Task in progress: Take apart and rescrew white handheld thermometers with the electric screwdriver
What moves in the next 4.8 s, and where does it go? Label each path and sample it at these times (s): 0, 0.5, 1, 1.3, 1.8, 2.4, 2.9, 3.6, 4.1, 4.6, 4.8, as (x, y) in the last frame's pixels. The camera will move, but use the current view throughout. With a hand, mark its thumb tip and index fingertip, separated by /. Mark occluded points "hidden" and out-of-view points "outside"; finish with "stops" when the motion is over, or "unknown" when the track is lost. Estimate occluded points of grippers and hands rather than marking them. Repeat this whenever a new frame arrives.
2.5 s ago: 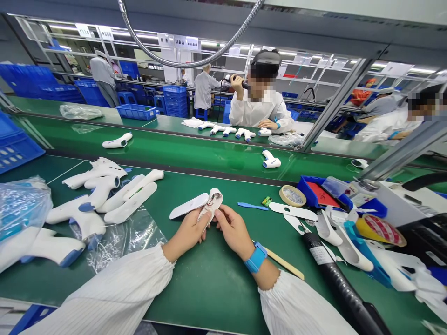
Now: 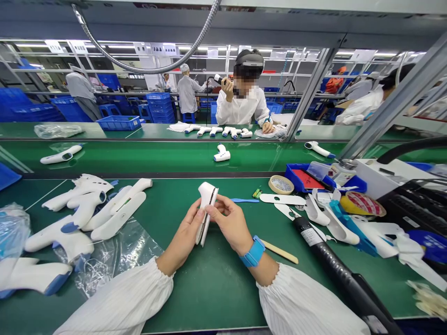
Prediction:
white thermometer body: (204, 209) (212, 212) (227, 217) (230, 215) (221, 214) (212, 224) (210, 225) (212, 220) (212, 222) (216, 216) (217, 215)
black electric screwdriver: (330, 268) (330, 268) (330, 268) (330, 268) (330, 268) (330, 268) (330, 268) (330, 268) (330, 268) (330, 268) (339, 272)
left hand: (203, 207)/(203, 195) (224, 231)/(218, 210) (230, 235)/(229, 229) (235, 237)/(230, 225) (226, 231)/(220, 211) (208, 207)/(224, 217) (208, 209)/(225, 214) (208, 205)/(221, 218) (220, 231)/(222, 214) (225, 233)/(225, 219) (226, 231)/(223, 218)
right hand: (206, 206)/(208, 195) (226, 188)/(217, 195) (245, 180)/(226, 192) (238, 183)/(225, 193) (236, 183)/(224, 187) (225, 191)/(218, 187) (220, 194)/(215, 192) (220, 195)/(219, 191) (245, 225)/(242, 205) (367, 267)/(330, 248) (342, 266)/(314, 264)

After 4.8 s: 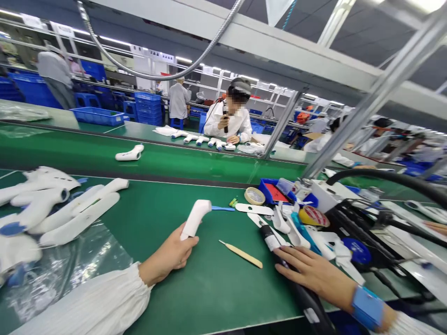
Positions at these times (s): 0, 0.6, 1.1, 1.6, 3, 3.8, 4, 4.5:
black electric screwdriver: (291, 272) (323, 194) (283, 178) (292, 184) (263, 210) (247, 213) (247, 213) (304, 188)
left hand: (201, 235)/(200, 224) (208, 214)/(199, 225) (200, 214)/(201, 215) (203, 217)/(201, 219) (187, 205)/(199, 220) (194, 209)/(200, 233) (194, 209)/(199, 233) (199, 211)/(200, 223)
right hand: (296, 268)/(275, 268) (314, 180)/(314, 181) (271, 170)/(277, 172) (280, 174)/(284, 175) (256, 208)/(252, 202) (236, 216)/(237, 211) (234, 215)/(237, 212) (286, 178)/(290, 176)

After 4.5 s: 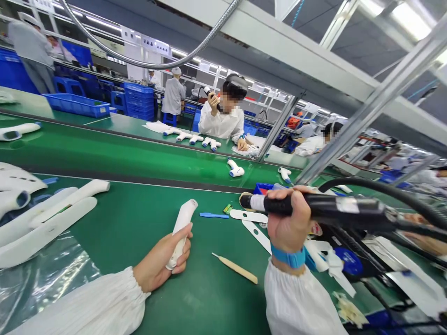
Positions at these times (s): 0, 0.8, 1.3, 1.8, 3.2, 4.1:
white thermometer body: (181, 233) (183, 235) (174, 227) (172, 225) stops
black electric screwdriver: (318, 207) (287, 196) (294, 205) (264, 222) (256, 235) (243, 235)
left hand: (192, 222)/(192, 235) (198, 232)/(195, 243) (194, 229)/(190, 230) (190, 229)/(186, 225) (187, 219)/(179, 233) (188, 221)/(179, 235)
right hand: (293, 191)/(297, 189) (279, 184)/(283, 186) (284, 191)/(284, 193) (255, 212)/(253, 210) (242, 230)/(239, 223) (222, 235)/(224, 228)

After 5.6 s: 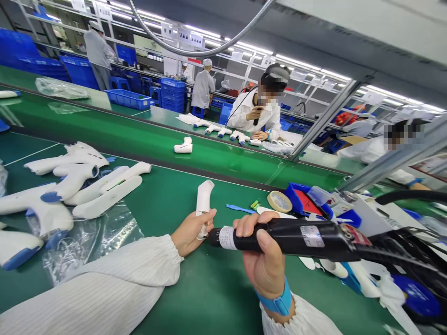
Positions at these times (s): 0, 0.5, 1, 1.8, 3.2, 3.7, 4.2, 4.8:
white thermometer body: (203, 207) (211, 212) (207, 222) (206, 219) (201, 211) (203, 193) (198, 202) (195, 202)
white thermometer front cover: hidden hidden (206, 223) hidden (200, 211) (199, 207) (197, 203) hidden
black electric screwdriver: (285, 238) (317, 304) (306, 284) stops
flat white oval panel: hidden (282, 218) (270, 216) hidden (281, 218) stops
green battery: (254, 203) (254, 203) (254, 203) hidden (227, 216) (224, 219) (221, 213) (205, 220)
green battery: (256, 206) (256, 206) (256, 206) hidden (237, 223) (231, 230) (230, 231) hidden
left hand: (218, 209)/(208, 219) (214, 204)/(216, 211) (213, 205)/(217, 214) (205, 200)/(221, 215) (215, 203)/(212, 195) (208, 205)/(206, 194) (206, 193)/(204, 197) (200, 191)/(212, 194)
right hand: (259, 232)/(263, 225) (309, 301)/(296, 284) (272, 219)/(261, 212) (239, 198)/(239, 193) (225, 215)/(222, 208) (230, 211)/(227, 211) (230, 211)/(224, 211) (201, 233)/(198, 230)

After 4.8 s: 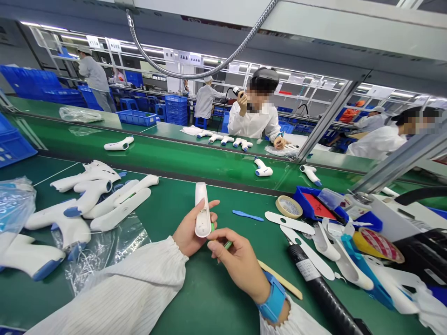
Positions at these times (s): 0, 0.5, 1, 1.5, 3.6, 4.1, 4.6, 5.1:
green battery: hidden hidden (228, 238) (232, 225) hidden hidden hidden hidden
left hand: (206, 199)/(218, 202) (201, 196)/(219, 205) (204, 201)/(225, 211) (204, 198)/(218, 209) unknown
right hand: (209, 241)/(206, 238) (211, 242)/(204, 240) (207, 234)/(221, 232) (224, 222)/(225, 221) unknown

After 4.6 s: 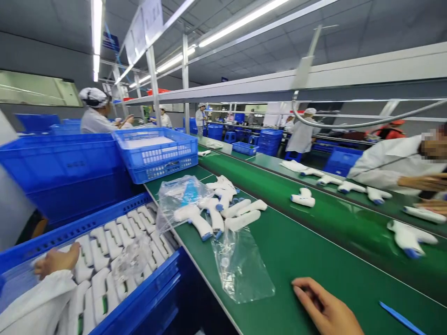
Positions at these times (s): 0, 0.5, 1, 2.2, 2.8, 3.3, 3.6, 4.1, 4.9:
white handheld thermometer: (243, 221) (246, 219) (288, 240) (337, 287) (338, 291) (346, 299) (348, 300) (348, 301) (402, 278)

